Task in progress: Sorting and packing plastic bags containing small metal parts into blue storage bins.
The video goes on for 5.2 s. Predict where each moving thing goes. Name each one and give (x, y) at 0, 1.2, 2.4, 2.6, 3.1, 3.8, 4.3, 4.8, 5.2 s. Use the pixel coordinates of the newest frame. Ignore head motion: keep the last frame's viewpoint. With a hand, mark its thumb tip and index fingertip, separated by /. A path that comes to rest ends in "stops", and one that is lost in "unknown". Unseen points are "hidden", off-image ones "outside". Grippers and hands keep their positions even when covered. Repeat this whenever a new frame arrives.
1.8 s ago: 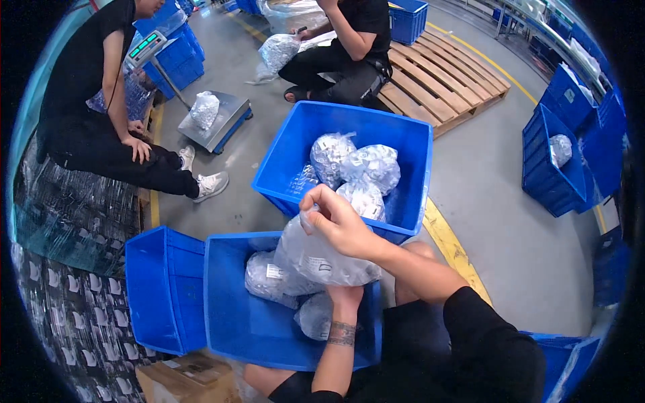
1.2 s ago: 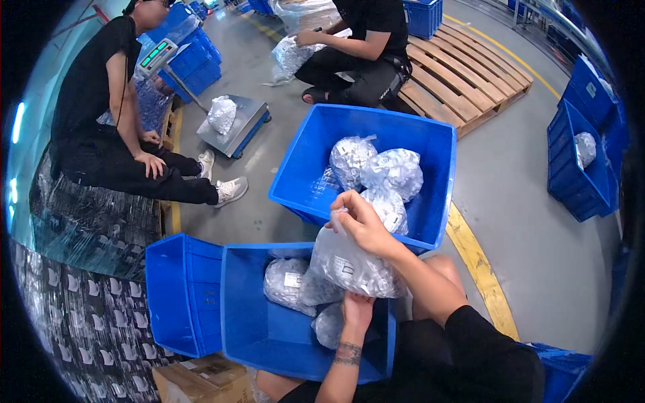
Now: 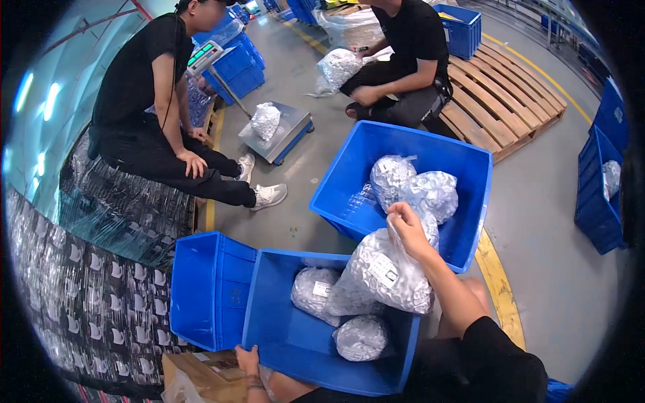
blue plastic storage bin: (331, 322) (332, 322) (321, 330) (317, 331) (310, 334) (325, 329) (332, 325) stops
left hand: (254, 347)/(237, 345) (252, 349)/(242, 348) (246, 348)/(235, 348) (244, 348)/(236, 353) (237, 347)/(230, 352) (245, 351)/(236, 351) stops
right hand: (390, 215)/(389, 213) (390, 217)/(386, 213) (370, 232)/(365, 227) (368, 234)/(363, 228) (367, 234)/(362, 228) (370, 232)/(366, 230) stops

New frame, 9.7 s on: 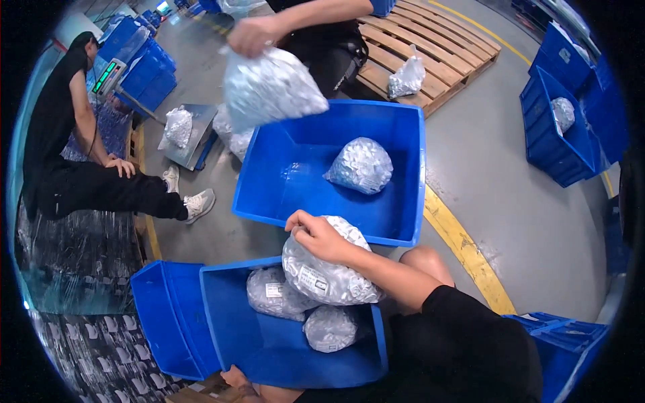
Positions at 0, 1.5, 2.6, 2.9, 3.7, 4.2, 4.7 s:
clear labelled bag of metal parts: (329, 262) (325, 265) (326, 266) (327, 266) (318, 274) (238, 268) (231, 285)
right hand: (294, 233)/(289, 229) (294, 229)/(290, 228) (297, 227)/(293, 227) (297, 227)/(294, 227) (278, 227)/(274, 228) (191, 222)/(182, 218) (171, 248)/(163, 244)

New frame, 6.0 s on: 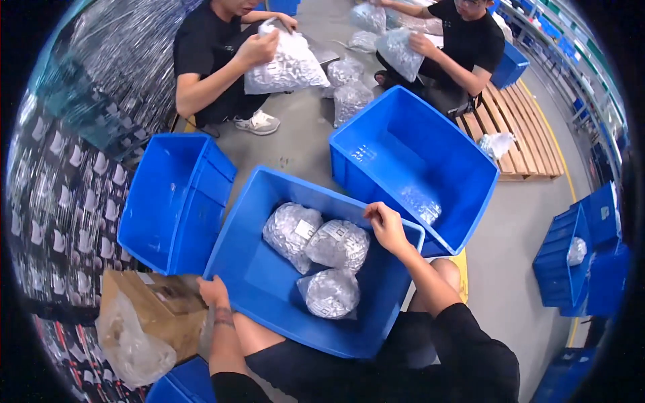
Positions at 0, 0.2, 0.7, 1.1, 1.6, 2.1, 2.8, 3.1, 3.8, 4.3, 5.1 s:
right hand: (375, 217)/(369, 210) (374, 229)/(367, 225) (357, 246)/(350, 244) (353, 251)/(348, 249) stops

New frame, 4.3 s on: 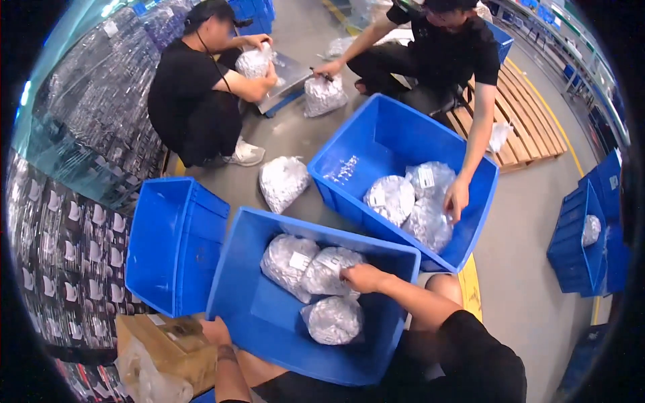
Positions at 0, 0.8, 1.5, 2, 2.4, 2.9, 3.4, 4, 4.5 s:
right hand: (347, 283)/(344, 280) (351, 283)/(346, 281) (343, 278)/(330, 266) (326, 246)/(315, 238) (366, 282)/(364, 283) (363, 291)/(362, 292) stops

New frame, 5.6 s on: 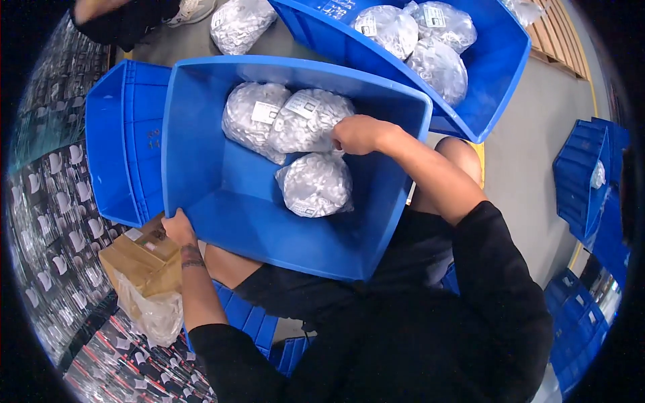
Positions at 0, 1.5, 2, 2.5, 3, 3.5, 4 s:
right hand: (347, 144)/(343, 145) (345, 147)/(341, 147) (348, 146)/(331, 135) (349, 154)/(338, 154) stops

